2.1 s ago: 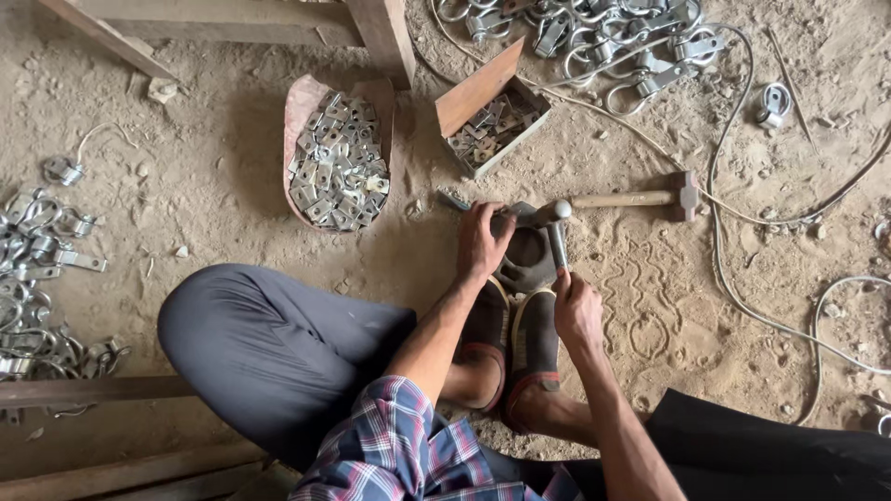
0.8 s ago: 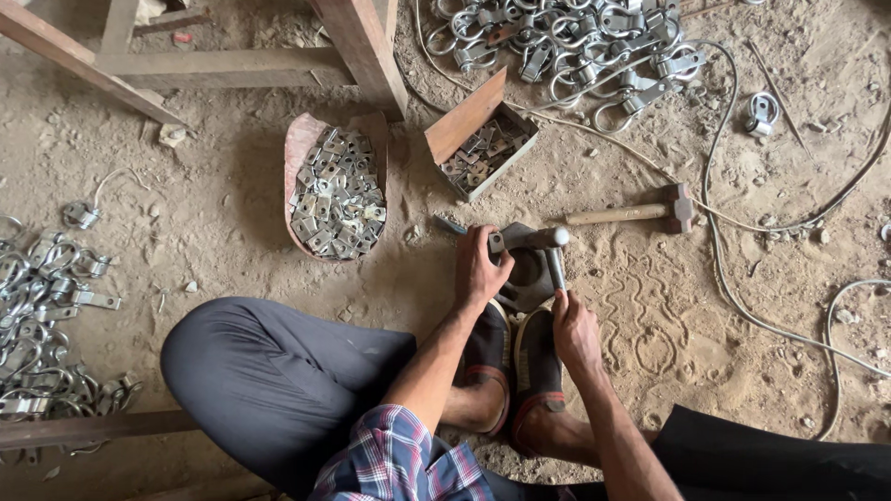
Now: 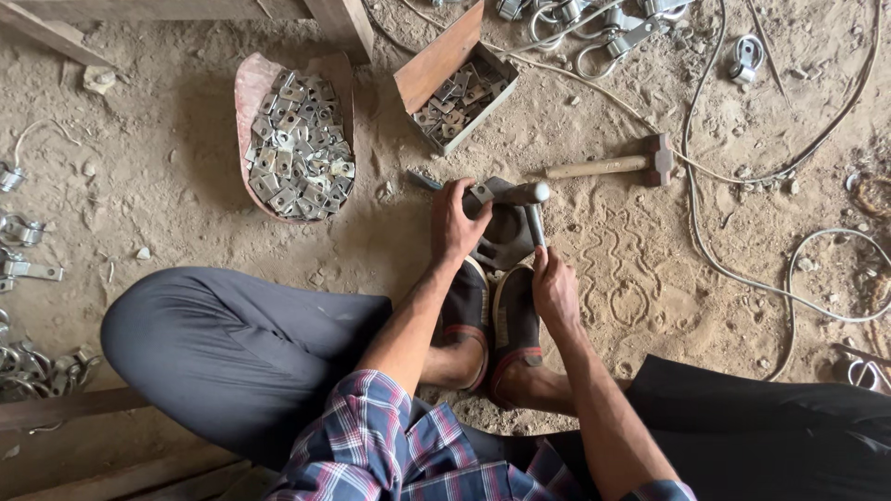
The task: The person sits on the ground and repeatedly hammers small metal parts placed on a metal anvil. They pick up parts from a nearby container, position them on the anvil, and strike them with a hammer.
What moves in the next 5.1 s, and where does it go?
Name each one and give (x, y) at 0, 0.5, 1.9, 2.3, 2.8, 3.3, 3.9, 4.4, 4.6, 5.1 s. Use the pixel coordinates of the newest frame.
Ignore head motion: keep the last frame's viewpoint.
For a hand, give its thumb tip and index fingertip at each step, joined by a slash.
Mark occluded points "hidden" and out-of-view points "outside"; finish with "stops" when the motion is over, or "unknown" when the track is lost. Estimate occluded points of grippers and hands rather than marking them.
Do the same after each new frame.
ball-peen hammer with metal handle: (533, 214) (522, 199) (525, 218) (532, 218) (541, 213) (536, 258) (515, 275) (548, 255) (521, 251) (521, 249)
small metal plate with hole: hidden hidden hidden hidden (354, 152) (487, 254) (488, 279) (514, 305) (529, 311) (526, 306)
left hand: (488, 201)/(471, 179) (453, 198)/(456, 177) (326, 147)/(298, 135) (306, 163)/(291, 163) (334, 139)/(352, 150) (488, 263)/(490, 265) (465, 279)/(484, 279) (524, 307)/(526, 299) (547, 315)/(542, 288) (549, 323)/(527, 287)
right hand: (540, 254)/(549, 252) (528, 239)/(535, 245) (531, 256)/(541, 263) (539, 253)/(547, 271) (540, 243)/(543, 260) (537, 292)/(533, 315) (515, 321)/(509, 332) (554, 296)/(548, 314) (525, 304)/(532, 308) (530, 285)/(525, 301)

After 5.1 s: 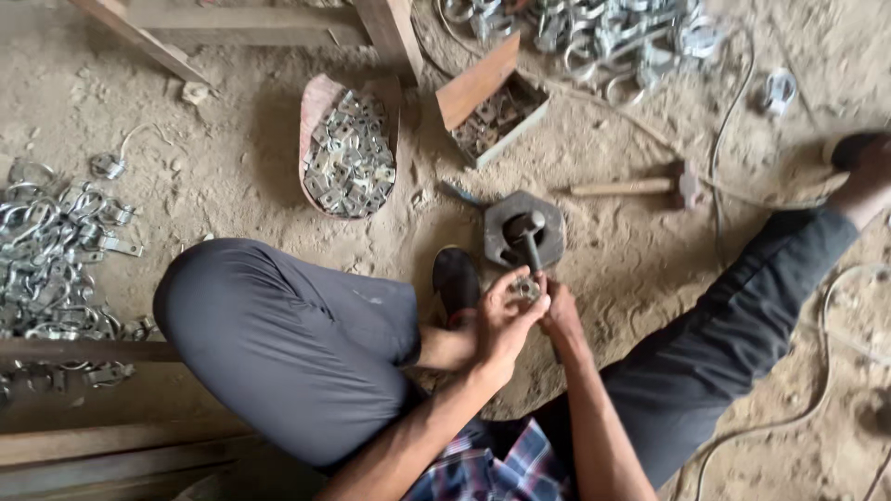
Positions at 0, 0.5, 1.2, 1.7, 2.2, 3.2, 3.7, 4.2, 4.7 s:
ball-peen hammer with metal handle: (532, 246) (529, 223) (542, 231) (559, 191) (508, 194) (513, 198) (537, 208) (574, 289) (548, 225)
small metal plate with hole: (525, 289) (513, 242) (499, 187) (502, 185) (499, 190) (494, 198) (510, 191) (504, 198) (498, 205)
left hand: (544, 304)/(528, 273) (587, 250)/(564, 229) (508, 201)/(497, 172) (484, 197)/(479, 169) (472, 200)/(464, 172) (484, 201)/(491, 181) (506, 199)/(503, 177) (540, 266)/(536, 256) (514, 207)/(491, 185)
right hand: (538, 280)/(535, 297) (537, 269)/(525, 277) (554, 261)/(547, 275) (555, 233)/(568, 205) (520, 231)/(519, 199) (523, 239)/(525, 207) (541, 252)/(546, 219) (577, 337)/(587, 301) (552, 267)/(561, 234)

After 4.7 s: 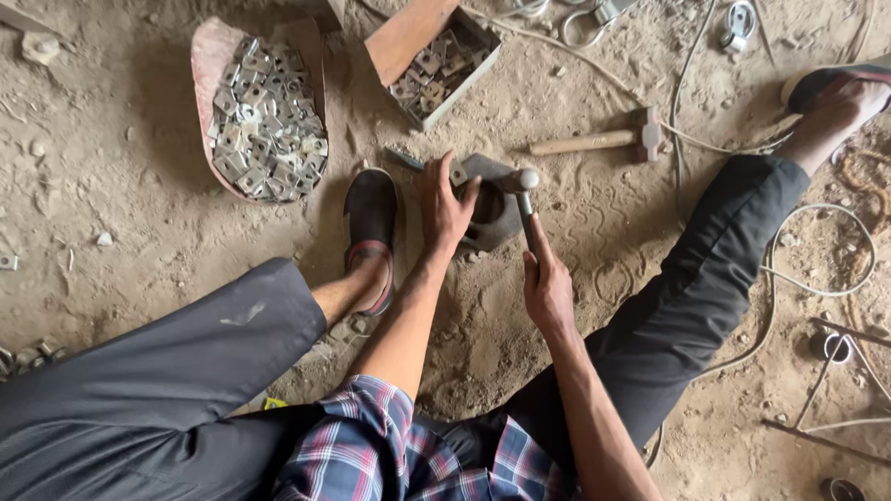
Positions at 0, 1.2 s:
ball-peen hammer with metal handle: (523, 202) (490, 169)
left hand: (479, 176)/(453, 150) (426, 192)/(412, 158)
right hand: (527, 250)/(538, 212) (494, 218)/(500, 186)

